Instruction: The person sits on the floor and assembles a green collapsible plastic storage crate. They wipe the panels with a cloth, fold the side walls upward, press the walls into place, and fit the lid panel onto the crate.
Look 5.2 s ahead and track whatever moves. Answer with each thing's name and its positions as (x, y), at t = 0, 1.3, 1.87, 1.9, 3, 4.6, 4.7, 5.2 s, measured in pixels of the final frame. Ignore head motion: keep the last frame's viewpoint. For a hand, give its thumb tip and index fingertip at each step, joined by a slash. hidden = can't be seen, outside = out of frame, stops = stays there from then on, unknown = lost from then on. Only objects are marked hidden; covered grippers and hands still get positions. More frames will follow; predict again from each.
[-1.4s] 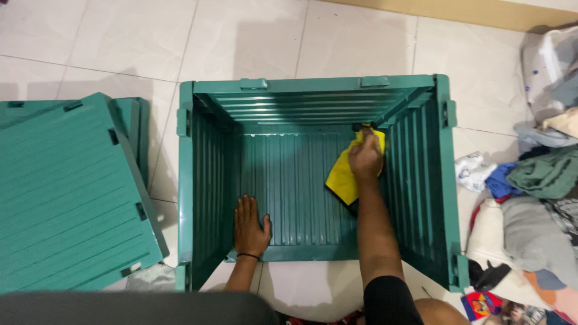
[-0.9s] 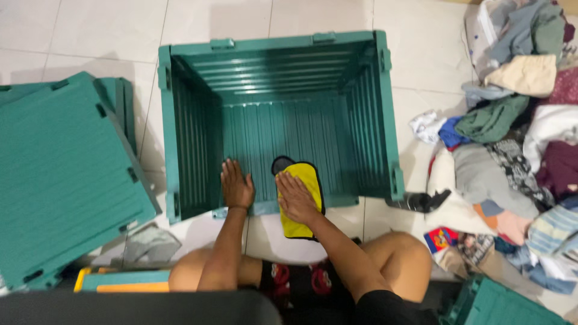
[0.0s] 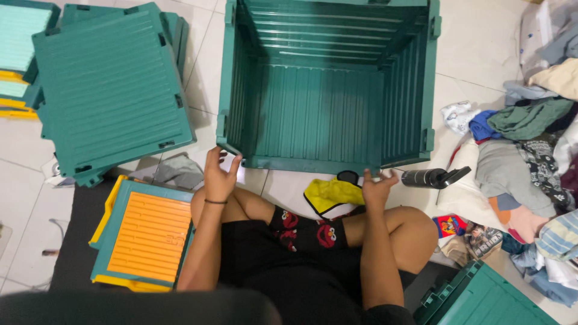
green plastic crate: (325, 90) (384, 59) (382, 68) (380, 69) (363, 69) (362, 29) stops
yellow and gray cloth: (332, 196) (332, 196) (323, 195) (323, 193) (361, 171) (386, 134) (401, 130) (353, 148)
left hand: (239, 156)/(223, 148) (286, 144)/(281, 122) (304, 97)/(298, 72) (302, 100)/(295, 74) (316, 110)/(299, 98) (317, 119)/(291, 114) stops
right hand: (365, 168)/(392, 166) (337, 165)/(352, 153) (337, 186)/(346, 188) (338, 186)/(345, 188) (380, 162)/(382, 157) (400, 114)/(400, 103) (412, 105)/(412, 93) (342, 132)/(355, 119)

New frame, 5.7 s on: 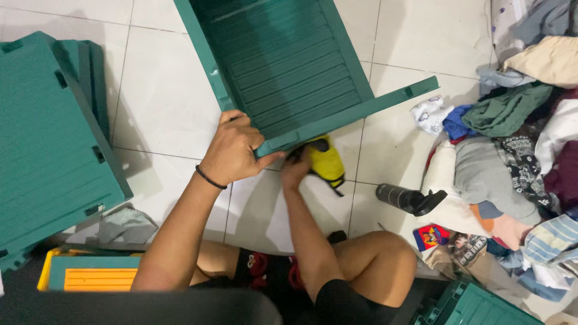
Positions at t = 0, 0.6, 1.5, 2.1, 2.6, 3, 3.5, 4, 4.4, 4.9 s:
green plastic crate: (294, 59) (293, 61) (294, 59) (301, 16) (301, 33) (297, 59) (290, 56) (286, 53) (282, 55) (265, 101)
yellow and gray cloth: (325, 161) (303, 174) (305, 175) (290, 156) (313, 171) (359, 141) (310, 169) (325, 155) (302, 183) (314, 216)
left hand: (280, 157)/(251, 157) (288, 155)/(261, 153) (305, 151)/(278, 149) (362, 121)/(346, 115) (350, 134)/(330, 127) (304, 151)/(280, 151) (289, 153)/(262, 153) (294, 151)/(269, 151) (289, 148)/(263, 146) (206, 180)/(170, 127)
right hand: (295, 146)/(304, 130) (294, 142)/(287, 131) (276, 145)/(290, 128) (300, 156)/(302, 141) (306, 143)/(302, 133) (353, 113)/(359, 96) (302, 138)/(301, 126) (296, 135)/(300, 123) (283, 185)/(285, 169) (363, 180)/(382, 164)

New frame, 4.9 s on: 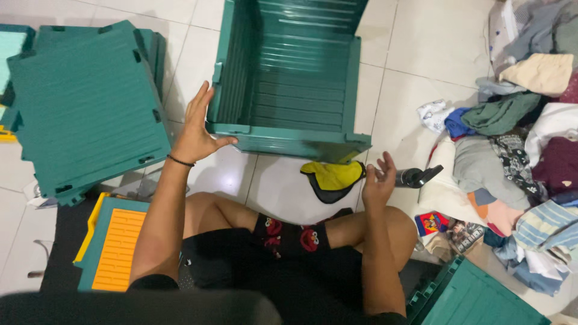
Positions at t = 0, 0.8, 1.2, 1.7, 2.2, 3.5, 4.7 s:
left hand: (237, 142)/(215, 93) (255, 136)/(234, 115) (320, 170)/(260, 131) (253, 155)/(207, 122) (243, 146)/(216, 111) (178, 151)/(183, 150) (143, 158)/(135, 152)
right hand: (369, 165)/(387, 151) (342, 157)/(350, 142) (319, 177)/(321, 156) (311, 191)/(314, 168) outside (279, 193)/(273, 186) (304, 193)/(301, 182)

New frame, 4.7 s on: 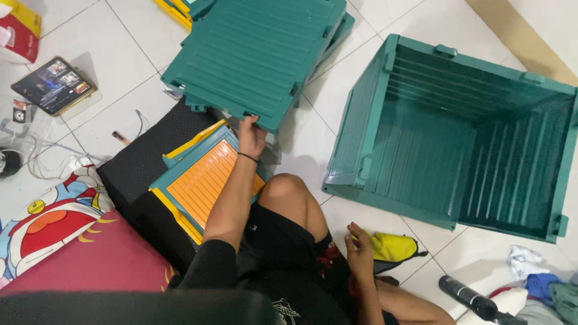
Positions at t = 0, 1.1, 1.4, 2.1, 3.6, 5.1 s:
large green ribbed lid panel: (257, 50) (209, 37) (293, 64) (384, 141) (368, 219) (346, 224)
left hand: (255, 112)/(252, 102) (141, 172)/(157, 146) (187, 163)/(208, 135) (251, 187)/(273, 162) (289, 154)/(279, 154) (261, 198)/(268, 175)
right hand: (347, 235)/(350, 224) (433, 245)/(458, 247) (408, 243)/(419, 237) (458, 286)/(472, 273) (463, 257)/(452, 249) (421, 275)/(408, 261)

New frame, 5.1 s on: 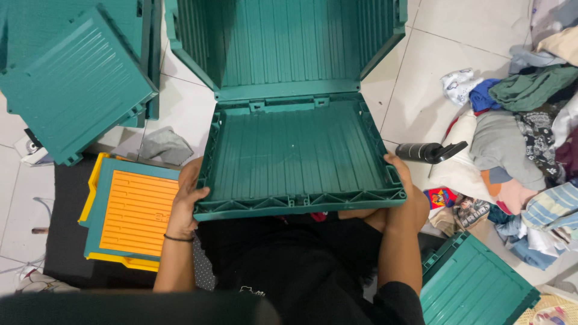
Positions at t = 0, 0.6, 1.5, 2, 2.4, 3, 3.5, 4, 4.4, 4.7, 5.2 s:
yellow and gray cloth: (329, 167) (329, 167) (326, 159) (328, 160) (334, 135) (297, 108) (313, 76) (304, 124) (321, 98) (302, 129) (310, 91)
large green ribbed lid panel: (296, 158) (300, 98) (291, 78) (291, 85) (299, 114) stops
left hand: (206, 189)/(202, 165) (229, 128)/(227, 120) (239, 123)/(222, 106) (272, 149)/(281, 138) (281, 151)/(274, 136) (273, 128)/(263, 107) stops
right hand: (388, 154)/(374, 148) (397, 124)/(374, 125) (327, 171)/(333, 166) (329, 181)/(332, 178) (384, 156)/(385, 147) (284, 125)/(284, 101) (298, 94)/(295, 73) (295, 152)/(284, 135) (306, 125)/(308, 100) (291, 159)/(281, 137) (297, 117)/(299, 95)

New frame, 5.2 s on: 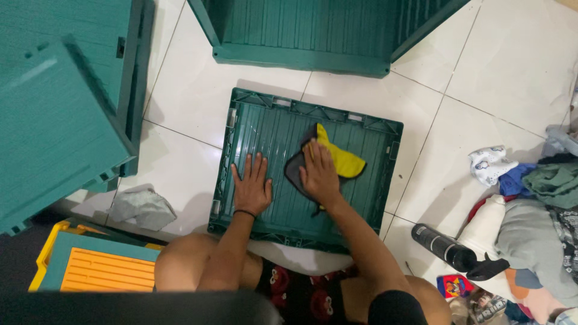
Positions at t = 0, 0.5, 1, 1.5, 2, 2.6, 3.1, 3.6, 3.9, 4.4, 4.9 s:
yellow and gray cloth: (323, 164) (328, 159) (300, 203) (327, 149) (327, 153) (270, 180) (309, 122) (279, 161) (289, 134) (289, 131) (307, 114)
large green ribbed lid panel: (306, 172) (306, 172) (306, 172) (306, 172) (314, 165) (320, 157) (330, 160) stops
left hand: (269, 180)/(264, 158) (269, 181)/(264, 158) (272, 182)/(266, 157) (272, 176)/(269, 154) (246, 204)/(212, 176) (266, 214)/(218, 171) (271, 214)/(226, 166) stops
right hand: (300, 170)/(305, 147) (304, 161)/(310, 138) (290, 226)/(278, 203) (306, 154)/(308, 129) (321, 169)/(332, 147) (267, 203)/(255, 189) (284, 128)/(281, 105) (264, 176)/(251, 162) (265, 152)/(259, 136) (273, 145)/(264, 135) (282, 117)/(287, 94)

